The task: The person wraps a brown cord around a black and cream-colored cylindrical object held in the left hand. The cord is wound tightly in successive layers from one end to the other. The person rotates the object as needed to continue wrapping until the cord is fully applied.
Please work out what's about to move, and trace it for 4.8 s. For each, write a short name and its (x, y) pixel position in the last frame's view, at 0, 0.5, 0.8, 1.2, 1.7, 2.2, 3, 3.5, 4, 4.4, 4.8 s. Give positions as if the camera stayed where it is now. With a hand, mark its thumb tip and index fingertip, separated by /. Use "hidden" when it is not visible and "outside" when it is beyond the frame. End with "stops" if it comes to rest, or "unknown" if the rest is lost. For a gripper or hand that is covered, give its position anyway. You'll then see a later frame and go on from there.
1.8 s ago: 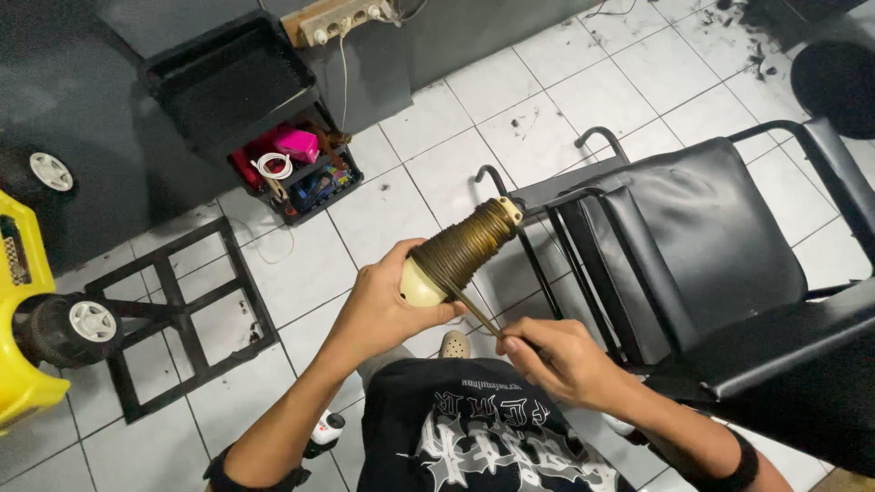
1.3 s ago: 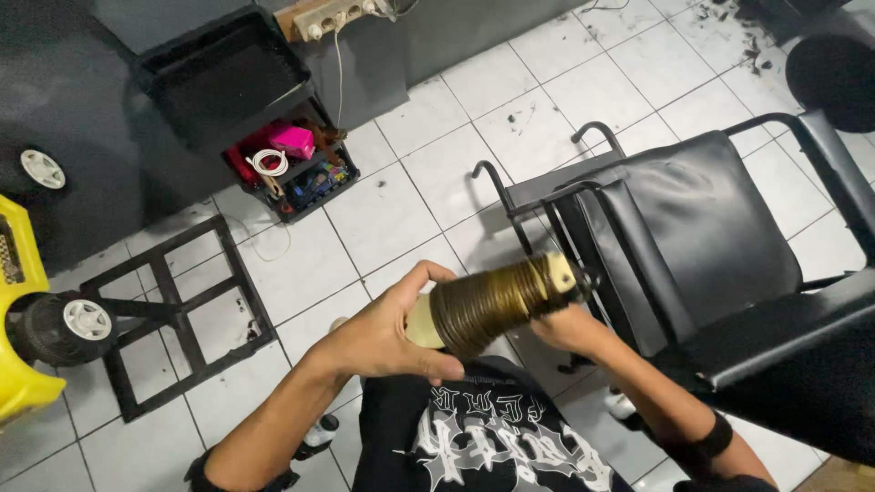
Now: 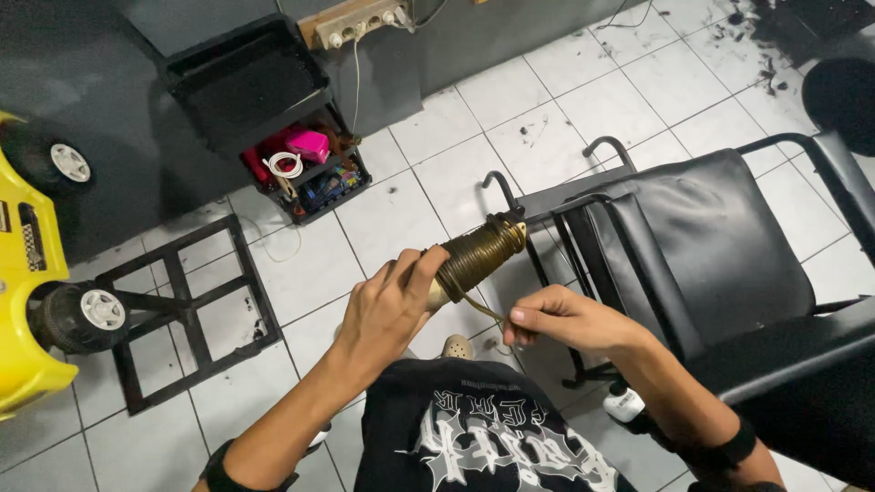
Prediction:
black and cream hair clipper: (473, 258) (463, 248) (457, 249) (375, 193) (252, 160) (203, 156) (223, 153) (239, 147) (213, 148) (257, 175) (358, 255)
brown cord: (487, 310) (455, 302) (475, 299) (402, 269) (324, 210) (320, 215) (336, 215) (348, 202) (338, 209) (350, 198) (326, 230)
left hand: (427, 305)/(439, 250) (444, 298)/(420, 236) (445, 302)/(407, 232) (383, 246)/(326, 188) (266, 218)/(225, 155) (200, 217)/(203, 153) (223, 219)/(217, 152) (232, 198)/(234, 148) (226, 198)/(200, 146) (231, 229)/(244, 153) (330, 303)/(341, 234)
right hand: (515, 315)/(509, 342) (489, 329)/(487, 288) (496, 310)/(488, 328) (424, 303)/(420, 295) (345, 222)/(350, 229) (329, 217)/(344, 228) (349, 209)/(365, 225) (368, 183)/(382, 188) (383, 207)/(396, 220) (352, 200)/(363, 195) (333, 220)/(334, 203)

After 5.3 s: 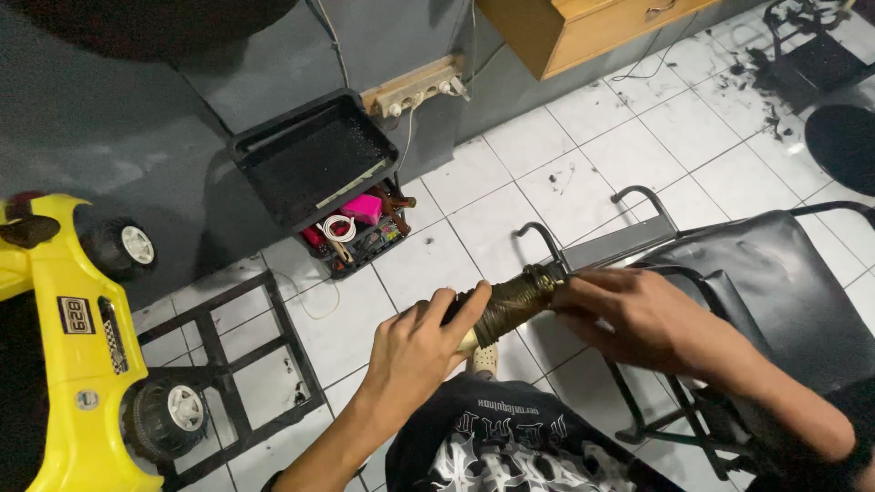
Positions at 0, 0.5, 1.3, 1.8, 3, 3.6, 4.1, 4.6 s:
black and cream hair clipper: (506, 305) (489, 271) (481, 267) (493, 295) (493, 271) (511, 279) (506, 282) (520, 319)
brown cord: (540, 292) (491, 316) (487, 306) (496, 265) (480, 306) (517, 316) (520, 327) (531, 317)
left hand: (473, 356)/(483, 283) (459, 319)/(454, 255) (460, 310)/(449, 249) (464, 318)/(467, 274) (468, 319)/(458, 259) (491, 328)/(470, 265) (506, 338)/(478, 284) (500, 364)/(503, 333)
right hand: (570, 322)/(564, 306) (518, 344)/(503, 332) (498, 305)/(482, 326) (524, 264)/(522, 291) (493, 317)/(489, 345) (538, 325)/(536, 358) (540, 342)/(530, 365) (529, 323)/(526, 308)

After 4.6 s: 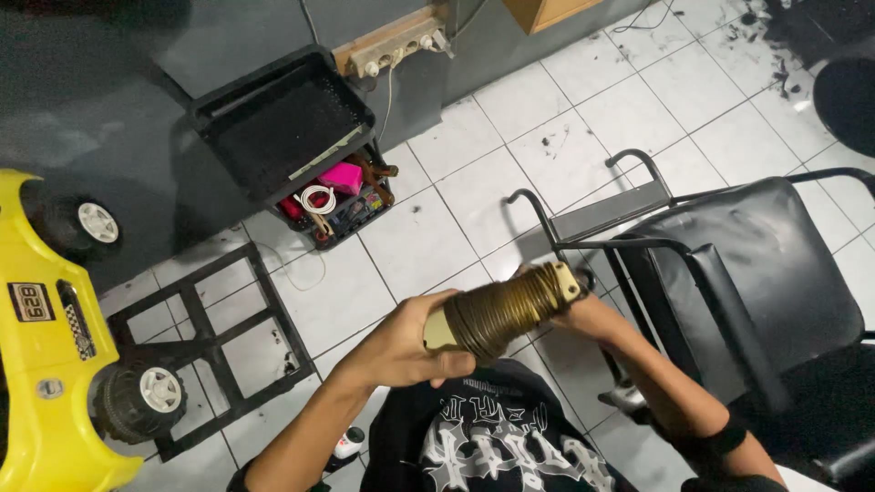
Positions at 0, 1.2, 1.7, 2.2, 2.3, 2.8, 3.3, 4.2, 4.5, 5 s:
black and cream hair clipper: (500, 312) (381, 274) (288, 282) (277, 311) (289, 315) (303, 343) (431, 412) (369, 343) (301, 326) (336, 358)
brown cord: (517, 303) (442, 308) (396, 323) (381, 304) (386, 311) (391, 323) (376, 351) (435, 240) (397, 369) (366, 417)
left hand: (475, 362)/(484, 324) (400, 319)/(335, 261) (334, 318)/(237, 285) (302, 365)/(265, 302) (301, 375)/(275, 306) (281, 407)/(307, 339) (405, 486)/(382, 349) (394, 392)/(325, 326) (342, 365)/(249, 327) (374, 392)/(259, 373)
right hand: (515, 311)/(512, 294) (482, 333)/(473, 320) (444, 350)/(441, 348) (414, 299)/(415, 295) (403, 313)/(410, 302) (407, 314)/(397, 313) (388, 362)/(386, 331) (460, 136)/(435, 113) (473, 422)/(454, 397) (409, 434)/(408, 440)

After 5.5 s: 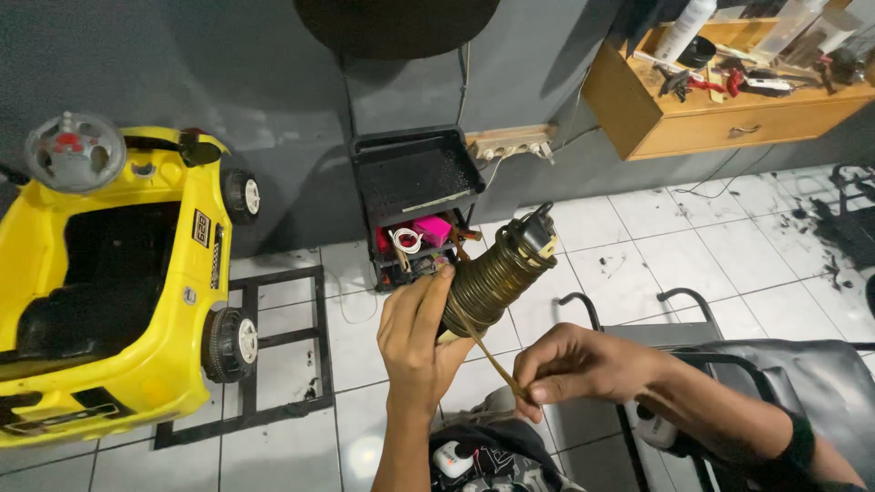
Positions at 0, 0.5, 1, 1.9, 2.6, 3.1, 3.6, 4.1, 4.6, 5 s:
black and cream hair clipper: (495, 280) (472, 269) (474, 257) (435, 263) (518, 375) (475, 313) (456, 300) (597, 303) (718, 290) (720, 310)
brown cord: (498, 366) (515, 336) (514, 308) (489, 309) (497, 324) (506, 324) (492, 331) (581, 346) (731, 319) (769, 296)
left hand: (489, 317)/(445, 267) (498, 314)/(433, 256) (477, 291)/(435, 241) (463, 305)/(412, 247) (497, 410)/(501, 344) (476, 360)/(467, 292) (438, 348)/(459, 293) (560, 356)/(596, 293) (694, 321)/(711, 265) (693, 324)/(724, 278)
right hand: (532, 393)/(528, 406) (563, 360)/(558, 374) (574, 336)/(551, 359) (533, 331)/(523, 348) (499, 308)/(501, 290) (543, 352)/(526, 324) (529, 371)/(513, 341) (598, 375)/(595, 382) (760, 340)/(744, 360) (786, 294)/(770, 313)

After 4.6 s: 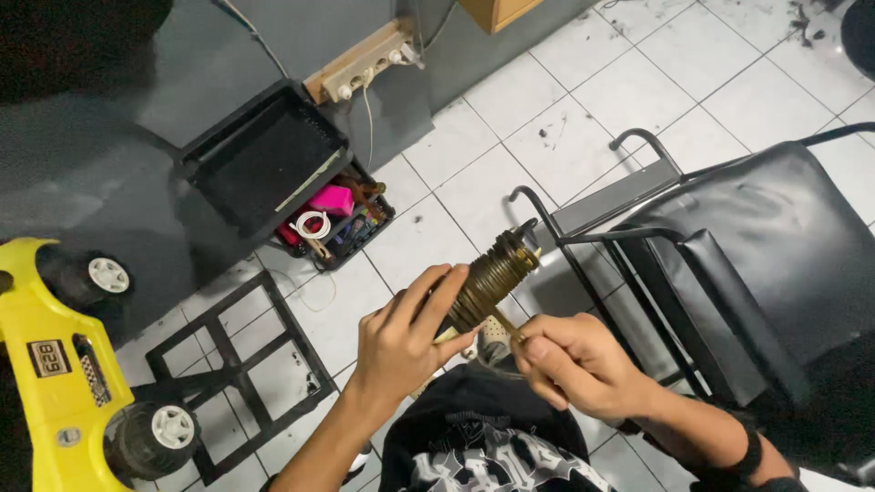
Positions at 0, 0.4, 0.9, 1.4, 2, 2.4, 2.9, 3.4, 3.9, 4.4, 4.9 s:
black and cream hair clipper: (487, 284) (532, 275) (514, 223) (505, 251) (528, 284) (468, 233) (523, 245) (556, 242) (571, 255) (561, 289) (537, 232)
brown cord: (503, 323) (561, 255) (544, 249) (537, 283) (535, 239) (507, 250) (546, 276) (583, 272) (569, 268) (576, 249) (575, 257)
left hand: (478, 327)/(456, 268) (513, 299)/(520, 239) (524, 262)/(494, 202) (496, 271)/(498, 242) (529, 313)/(519, 266) (484, 265)/(461, 207) (529, 279)/(516, 217) (554, 276)/(553, 216) (554, 260)/(573, 226) (557, 323)/(561, 264) (541, 274)/(539, 201)
right hand: (532, 345)/(527, 369) (579, 246)/(568, 276) (566, 261)/(563, 288) (559, 280)/(562, 295) (545, 237)/(546, 217) (545, 284)/(532, 253) (564, 289)/(549, 297) (607, 288)/(590, 302) (589, 265)/(583, 261) (585, 247)/(600, 226) (592, 260)/(567, 267)

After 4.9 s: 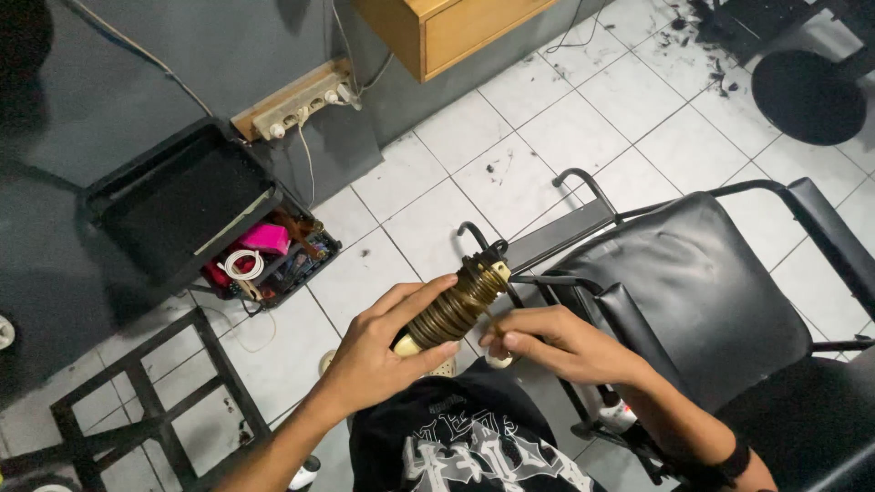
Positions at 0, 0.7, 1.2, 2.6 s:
black and cream hair clipper: (450, 309) (446, 301) (457, 308) (450, 351)
brown cord: (494, 328) (492, 304) (493, 340) (468, 310)
left hand: (453, 351)/(452, 277) (453, 341)/(450, 272) (458, 352)/(472, 299) (453, 371)/(460, 328)
right hand: (508, 334)/(487, 337) (513, 332)/(514, 317) (522, 376)/(514, 373) (480, 308)/(490, 293)

